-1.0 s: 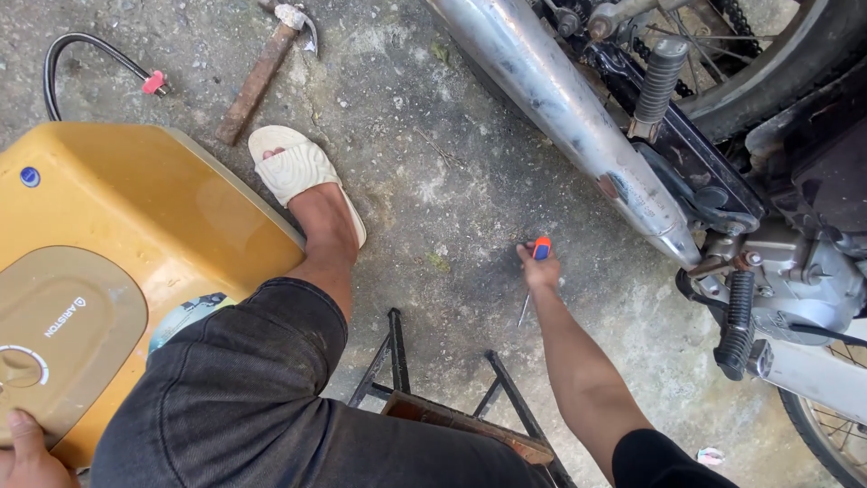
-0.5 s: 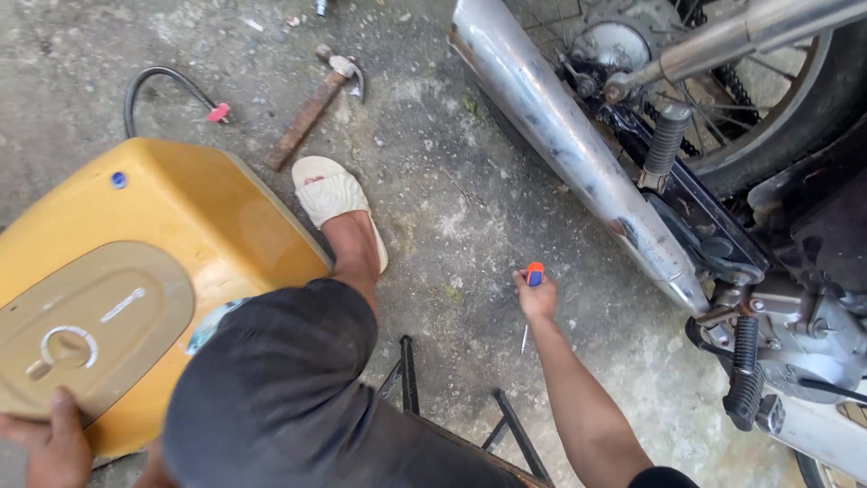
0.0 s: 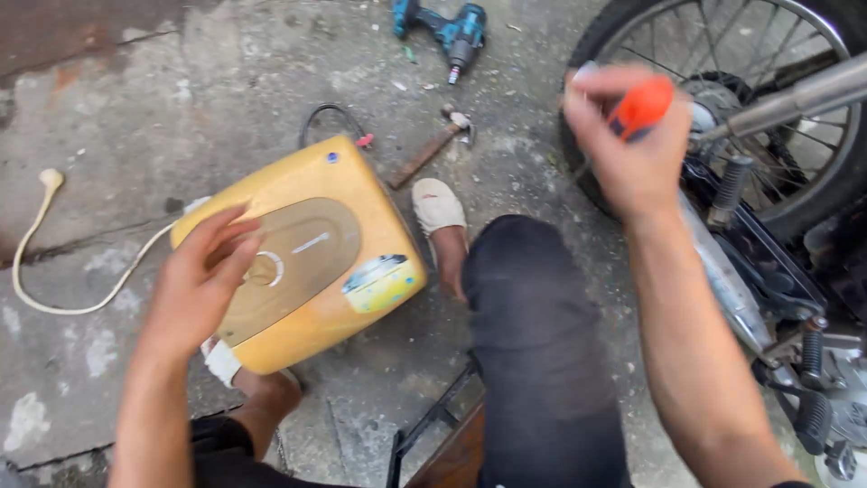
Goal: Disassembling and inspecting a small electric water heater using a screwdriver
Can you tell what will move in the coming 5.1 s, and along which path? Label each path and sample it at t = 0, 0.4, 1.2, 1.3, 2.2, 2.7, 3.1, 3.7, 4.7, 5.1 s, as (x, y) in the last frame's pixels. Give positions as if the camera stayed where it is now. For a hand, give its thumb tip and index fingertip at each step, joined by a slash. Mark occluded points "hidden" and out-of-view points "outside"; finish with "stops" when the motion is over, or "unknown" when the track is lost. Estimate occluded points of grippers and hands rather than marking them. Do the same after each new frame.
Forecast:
orange and blue screwdriver: (631, 119) (171, 174) (163, 222) (182, 214) (351, 209) (357, 205) (356, 203) (348, 203) (325, 204) (346, 191)
left hand: (251, 247)/(241, 211) (135, 213)/(137, 193) (136, 286)/(139, 279) (160, 303)/(162, 303) (227, 334)/(224, 336) (229, 332)/(229, 331) (234, 331)/(209, 330) (235, 336)/(190, 287) (206, 332)/(191, 326) (234, 326)/(211, 323)
right hand: (562, 109)/(569, 103) (134, 199)/(140, 192) (138, 248)/(129, 241) (156, 241)/(151, 234) (304, 220)/(306, 210) (309, 215)/(312, 205) (309, 214)/(311, 204) (304, 217)/(305, 207) (278, 217)/(281, 207) (293, 151)/(319, 162)

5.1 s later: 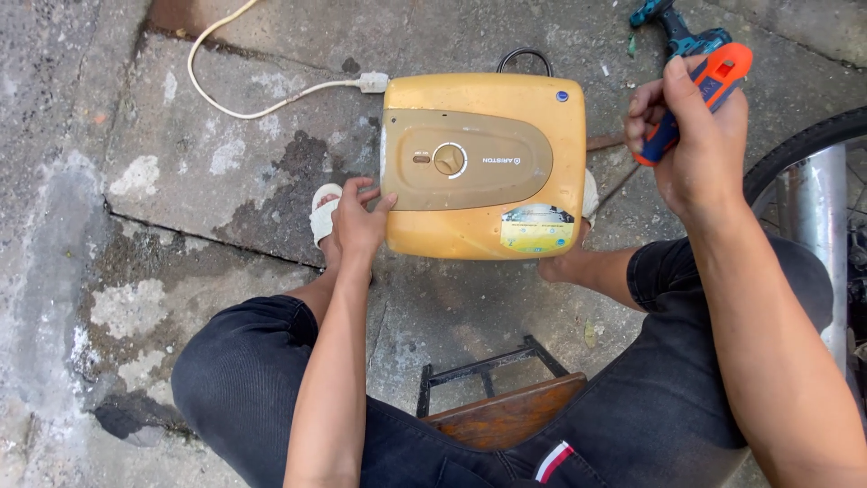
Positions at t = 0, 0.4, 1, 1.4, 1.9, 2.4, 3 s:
orange and blue screwdriver: (673, 127) (614, 149) (632, 165) (687, 185) (679, 182) (557, 153) (518, 160)
left hand: (392, 196)/(372, 183) (387, 225)/(381, 183) (425, 219)/(424, 176) (456, 217)/(438, 160) (465, 223)/(431, 154) (475, 226)/(435, 170) (485, 238)/(461, 193)
right hand: (665, 66)/(662, 90) (600, 145)/(616, 135) (631, 176)/(639, 156) (690, 198)/(699, 183) (677, 194)/(689, 182) (579, 177)/(567, 161) (536, 175)/(537, 167)

